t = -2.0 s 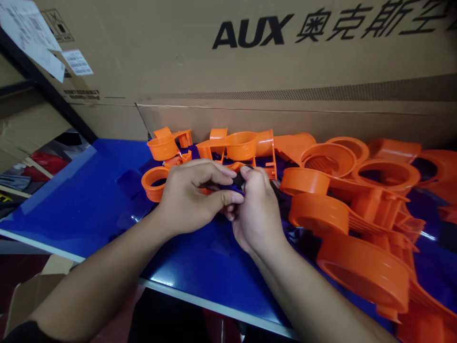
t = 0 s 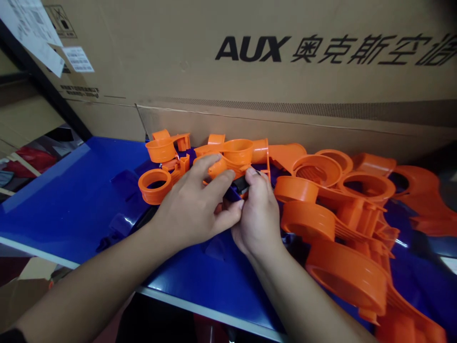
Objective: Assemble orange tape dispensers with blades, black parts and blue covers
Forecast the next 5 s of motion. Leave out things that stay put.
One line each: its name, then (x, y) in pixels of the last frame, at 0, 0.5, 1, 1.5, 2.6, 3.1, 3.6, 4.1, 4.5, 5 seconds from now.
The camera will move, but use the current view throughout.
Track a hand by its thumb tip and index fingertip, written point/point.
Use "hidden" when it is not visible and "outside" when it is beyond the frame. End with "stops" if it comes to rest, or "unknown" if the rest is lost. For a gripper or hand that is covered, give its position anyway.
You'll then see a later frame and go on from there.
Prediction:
small blue blade guard: (233, 194) (229, 192) (232, 195) hidden hidden (221, 183) (222, 186) (228, 183) (223, 188) (222, 197)
left hand: (234, 198)/(234, 177) (225, 199)/(236, 184) (229, 193)/(238, 181) (222, 179)/(216, 179) (215, 190)/(222, 186) (231, 188)/(225, 177) (225, 190)/(222, 179) (229, 184)/(236, 174) (224, 190)/(229, 182) (212, 194)/(217, 197)

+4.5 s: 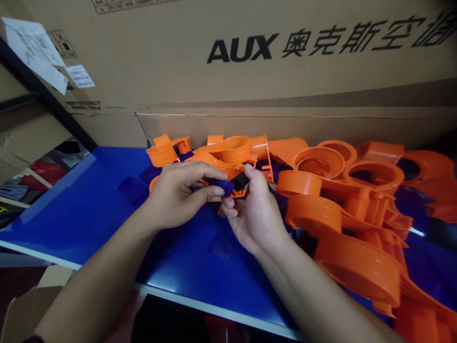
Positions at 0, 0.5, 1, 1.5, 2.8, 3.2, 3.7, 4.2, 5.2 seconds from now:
orange tape dispenser frame with black roller: (221, 167) (225, 169) (224, 169) (222, 166) (227, 168) (224, 166) (218, 168) (217, 168) (214, 172)
small blue blade guard: (223, 187) (222, 196) (220, 193) (219, 187) (219, 185) (232, 191) (237, 194) (234, 195) (227, 195)
left hand: (224, 189)/(228, 180) (212, 193)/(217, 196) (211, 195)/(211, 192) (220, 195)/(225, 180) (224, 185)/(213, 173) (228, 191)/(234, 180) (234, 193)/(242, 184) (231, 190)/(242, 185) (236, 200)/(234, 188)
right hand: (244, 160)/(238, 173) (244, 161)/(238, 173) (244, 163)/(238, 172) (245, 161)/(235, 172) (247, 156)/(237, 175) (245, 157)/(240, 176) (242, 158)/(242, 176) (241, 160)/(240, 178) (242, 168)/(240, 185)

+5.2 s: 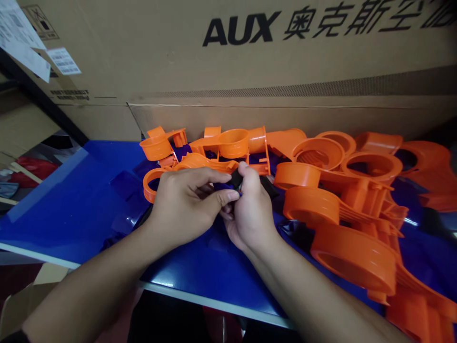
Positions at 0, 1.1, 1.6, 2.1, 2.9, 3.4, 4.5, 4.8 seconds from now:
orange tape dispenser frame with black roller: (211, 165) (206, 166) (206, 163) (207, 166) (214, 157) (223, 150) (221, 146) (219, 148)
small blue blade guard: (225, 188) (228, 190) (232, 187) (231, 188) (239, 181) (250, 174) (244, 175) (244, 175)
left hand: (234, 193)/(232, 180) (221, 185)/(232, 180) (224, 186)/(239, 175) (222, 188)/(234, 172) (166, 126)/(170, 128) (182, 217)/(175, 205) (181, 203)/(181, 197) (182, 207)/(172, 201)
right hand: (240, 160)/(238, 177) (237, 163)/(231, 174) (240, 160)/(235, 175) (249, 152)/(235, 174) (258, 139)/(232, 168) (271, 133)/(245, 153) (265, 132)/(239, 158) (261, 132)/(235, 160)

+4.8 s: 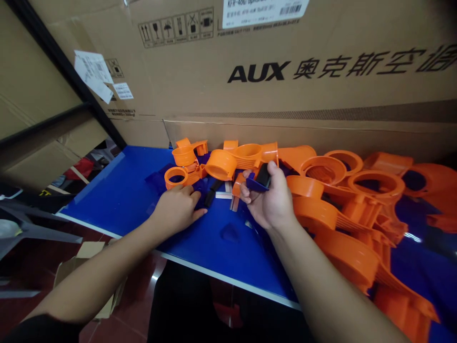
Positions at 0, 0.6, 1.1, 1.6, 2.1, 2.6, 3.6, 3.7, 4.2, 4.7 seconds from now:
orange tape dispenser frame with black roller: (237, 162) (241, 155) (246, 160) (248, 163) (251, 161) (258, 159) (251, 148) (252, 146) (257, 146) (278, 143)
small blue blade guard: (256, 184) (259, 181) (260, 188) (260, 183) (260, 179) (271, 181) (263, 174) (266, 174) (267, 180) (281, 182)
curved blue plastic cover: (196, 193) (193, 166) (201, 145) (219, 166) (225, 164) (232, 160) (211, 140) (210, 141) (214, 150) (216, 153)
left hand: (203, 206)/(194, 200) (184, 168)/(183, 168) (187, 133)/(190, 134) (204, 148)/(207, 149) (213, 159)/(210, 153) (218, 161)/(212, 155) (209, 152)/(208, 154) (208, 152)/(207, 155) (216, 159)/(215, 155) (229, 166)/(220, 166)
right hand: (271, 153)/(250, 172) (279, 151)/(252, 169) (262, 176)/(262, 156) (256, 184)/(255, 163) (281, 157)/(267, 160) (281, 160)/(266, 162) (279, 163)/(265, 161) (281, 164)/(267, 160) (274, 168)/(270, 164) (285, 162)/(274, 163)

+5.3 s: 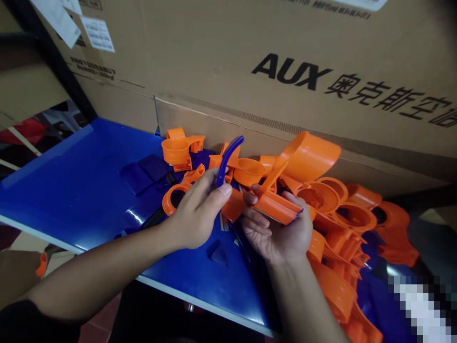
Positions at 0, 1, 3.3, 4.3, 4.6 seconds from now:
orange tape dispenser frame with black roller: (294, 171) (295, 173) (292, 182) (283, 174) (280, 174)
small blue blade guard: (295, 218) (277, 227) hidden (254, 225) (253, 224)
curved blue plastic cover: (226, 159) (229, 173) (232, 198) (228, 190) (228, 189)
left hand: (226, 182)/(234, 181) (246, 201)/(242, 183) (264, 237)/(246, 199) (265, 233)/(242, 199) (262, 226)/(241, 199)
right hand: (285, 189)/(259, 186) (287, 192)/(262, 189) (267, 207)/(252, 194) (271, 203)/(256, 192) (269, 203)/(256, 200)

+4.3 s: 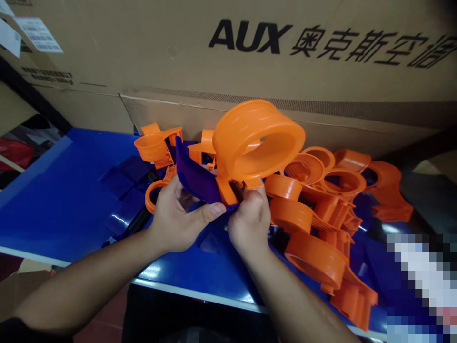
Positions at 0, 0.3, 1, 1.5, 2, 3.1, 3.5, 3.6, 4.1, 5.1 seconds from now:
orange tape dispenser frame with black roller: (253, 151) (251, 151) (242, 153) (244, 151) (239, 149) (236, 147) (233, 148) (232, 149) (238, 148) (140, 54)
curved blue plastic cover: (195, 176) (196, 175) (195, 170) (198, 172) (205, 169) (202, 160) (198, 157) (199, 157) (206, 160) (80, 39)
left hand: (234, 214)/(213, 184) (231, 207)/(213, 184) (227, 197)/(211, 184) (227, 200)/(212, 186) (229, 202)/(205, 168) (231, 211)/(223, 198) (230, 209)/(221, 200) (230, 208)/(223, 200) (227, 211)/(208, 161) (133, 156)/(79, 63)
right hand: (246, 182)/(231, 174) (245, 183)/(232, 183) (240, 183)/(230, 182) (242, 182)/(231, 179) (241, 179)/(230, 179) (241, 176)/(233, 184) (238, 177)/(229, 180) (237, 177)/(229, 180) (242, 173)/(230, 177) (267, 176)/(223, 157)

